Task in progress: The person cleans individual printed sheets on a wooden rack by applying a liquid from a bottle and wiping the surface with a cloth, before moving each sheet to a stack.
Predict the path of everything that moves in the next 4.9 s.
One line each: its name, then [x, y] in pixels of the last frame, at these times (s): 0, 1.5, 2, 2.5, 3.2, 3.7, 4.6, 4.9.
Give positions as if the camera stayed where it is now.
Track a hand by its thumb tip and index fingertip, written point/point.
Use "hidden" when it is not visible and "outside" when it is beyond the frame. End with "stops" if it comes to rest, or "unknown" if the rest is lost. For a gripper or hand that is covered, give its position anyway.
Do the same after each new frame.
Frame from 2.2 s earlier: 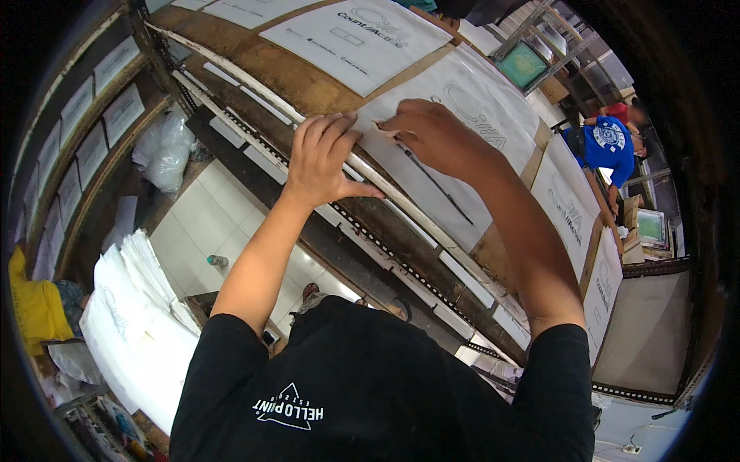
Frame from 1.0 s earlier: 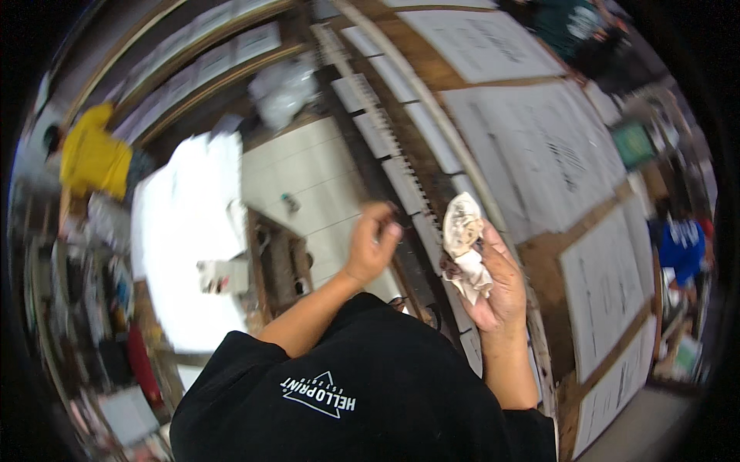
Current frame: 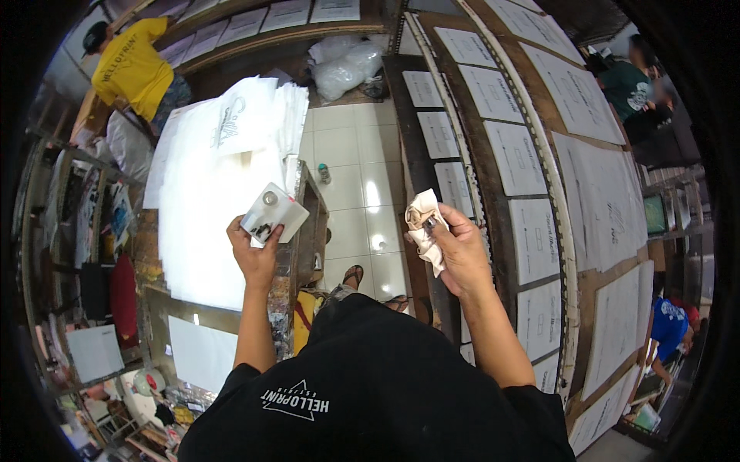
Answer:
ink-stained cream cloth: [425, 229] [443, 252] [422, 253] [417, 252] [461, 266] [629, 279] [562, 153] [574, 198]
square white plastic bottle: [275, 215] [382, 227] [361, 231] [330, 242] [262, 232] [273, 218] stops
left hand: [280, 226]/[251, 214] [406, 249]/[454, 200] [373, 251]/[430, 200] [353, 263]/[394, 207] [266, 234]/[237, 236] [275, 238]/[225, 246] [546, 203]/[557, 149] [546, 202]/[555, 149]
right hand: [427, 224]/[421, 206] [447, 248]/[441, 231] [426, 244]/[413, 233] [417, 243]/[401, 234] [464, 260]/[452, 247] [632, 287]/[626, 267] [574, 160]/[566, 150] [582, 210]/[575, 195]

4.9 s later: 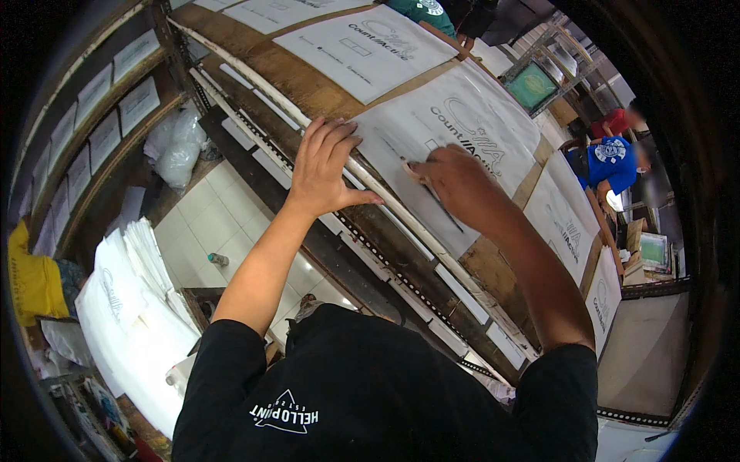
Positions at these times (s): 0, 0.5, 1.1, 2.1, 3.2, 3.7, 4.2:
ink-stained cream cloth: [414, 172] [456, 218] [377, 138] [484, 199] [414, 131] [378, 130] [386, 145]
right hand: [431, 179]/[413, 168] [470, 212]/[452, 207] [392, 138]/[378, 131] [486, 182]/[474, 185] [413, 129]/[406, 116] [391, 131]/[386, 117] [399, 141]/[387, 135]

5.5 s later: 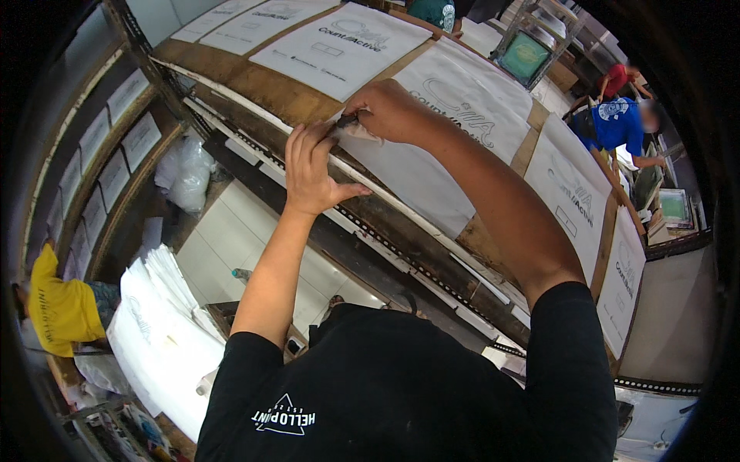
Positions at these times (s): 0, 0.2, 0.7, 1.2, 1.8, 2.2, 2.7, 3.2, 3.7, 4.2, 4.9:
ink-stained cream cloth: [355, 127] [379, 147] [471, 229] [349, 121] [489, 242] [477, 276] [401, 299] [364, 352] [329, 373] [318, 391] [371, 363]
left hand: [374, 191]/[334, 139] [375, 191]/[336, 140] [369, 190]/[332, 136] [371, 192]/[332, 140] [370, 192]/[331, 138] [368, 251]/[324, 175] [380, 309]/[373, 293] [330, 351]/[323, 332] [312, 376]/[299, 358] [295, 389]/[294, 373] [347, 350]/[355, 336]
right hand: [361, 115]/[349, 111] [389, 138]/[377, 136] [486, 226]/[468, 220] [362, 115]/[349, 110] [502, 238]/[488, 229] [482, 268]/[478, 242] [418, 305]/[412, 270] [384, 340]/[386, 324] [352, 397]/[331, 399] [336, 386]/[325, 364] [378, 366]/[373, 343]

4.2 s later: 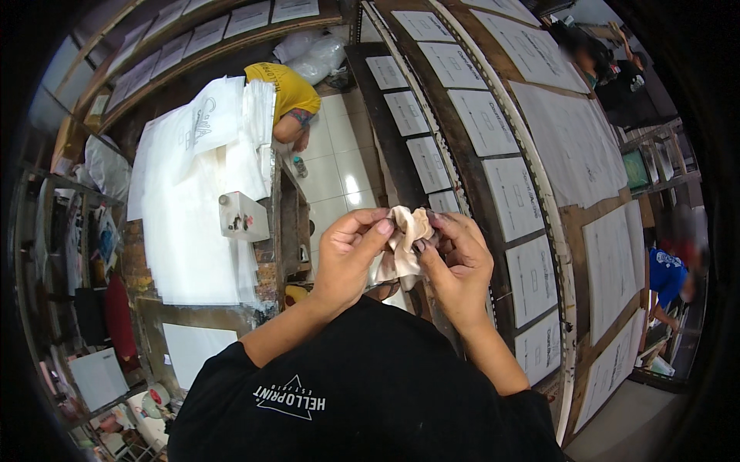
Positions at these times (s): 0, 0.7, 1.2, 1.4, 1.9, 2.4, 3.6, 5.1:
ink-stained cream cloth: [400, 243] [473, 241] [603, 201] [563, 110] [537, 141] [565, 150] [524, 109] [591, 213]
left hand: [383, 225]/[390, 213] [462, 217]/[475, 210] [529, 177]/[520, 160] [522, 143]/[512, 104] [510, 151]/[506, 103] [509, 150]/[505, 101] [508, 147]/[503, 101] [511, 131]/[498, 95]
right hand: [420, 249]/[434, 217] [480, 245]/[486, 224] [601, 215]/[608, 198] [564, 119]/[562, 107] [547, 148]/[538, 138] [572, 163]/[564, 153] [532, 128]/[525, 115] [595, 233]/[591, 215]

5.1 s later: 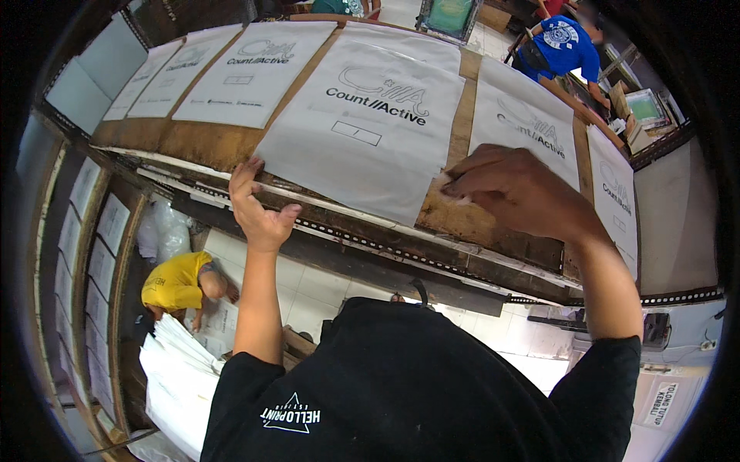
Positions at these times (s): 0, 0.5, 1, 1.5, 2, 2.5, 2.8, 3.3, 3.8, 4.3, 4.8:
ink-stained cream cloth: [453, 188] [516, 262] [526, 272] [524, 261] [513, 261] [390, 154] [300, 148] [324, 175] [304, 142] [368, 175] [249, 159]
white Count//Active printed sheet: [364, 127] [365, 127] [341, 120] [354, 104] [322, 102] [331, 124] [328, 131] stops
left hand: [303, 202]/[258, 184] [267, 159]/[252, 159] [228, 129]/[226, 133] [270, 74]/[248, 62] [220, 120]/[202, 107] [243, 174]/[231, 162] [286, 199]/[253, 174] [292, 209]/[252, 175] [293, 209]/[252, 172] [293, 212]/[253, 175] [294, 215]/[254, 177]
right hand: [478, 201]/[456, 191] [524, 264]/[522, 247] [536, 276]/[533, 259] [537, 266]/[531, 246] [527, 264]/[524, 243] [406, 155]/[383, 141] [304, 144]/[293, 144] [331, 167]/[323, 174] [323, 146]/[310, 149] [403, 195]/[372, 181] [268, 151]/[254, 150]

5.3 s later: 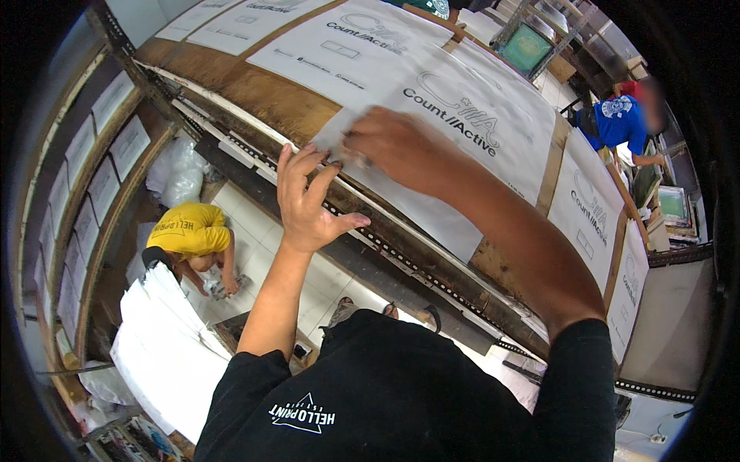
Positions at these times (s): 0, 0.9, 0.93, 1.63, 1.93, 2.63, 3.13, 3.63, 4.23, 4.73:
ink-stained cream cloth: [351, 155] [409, 312] [403, 310] [379, 354] [364, 358] [290, 383] [325, 375] [349, 365] [354, 367] [357, 370]
square white plastic bottle: hidden [242, 408] [242, 408] [242, 408] [242, 408] [244, 402] [299, 408] [299, 419] [297, 430] [301, 383]
left hand: [373, 223]/[338, 165] [318, 330]/[319, 262] [317, 343]/[333, 281] [366, 371]/[359, 359] [351, 367]/[346, 354] [258, 410]/[236, 417] [319, 418]/[268, 410] [325, 416]/[283, 397] [329, 419]/[297, 396] [314, 393]/[277, 389]
right hand: [375, 157]/[357, 148] [419, 294]/[407, 278] [411, 292]/[402, 278] [387, 340]/[377, 338] [362, 350]/[356, 343] [279, 375]/[274, 369] [321, 370]/[312, 362] [346, 358]/[336, 352] [350, 359]/[336, 355] [352, 364]/[345, 360]

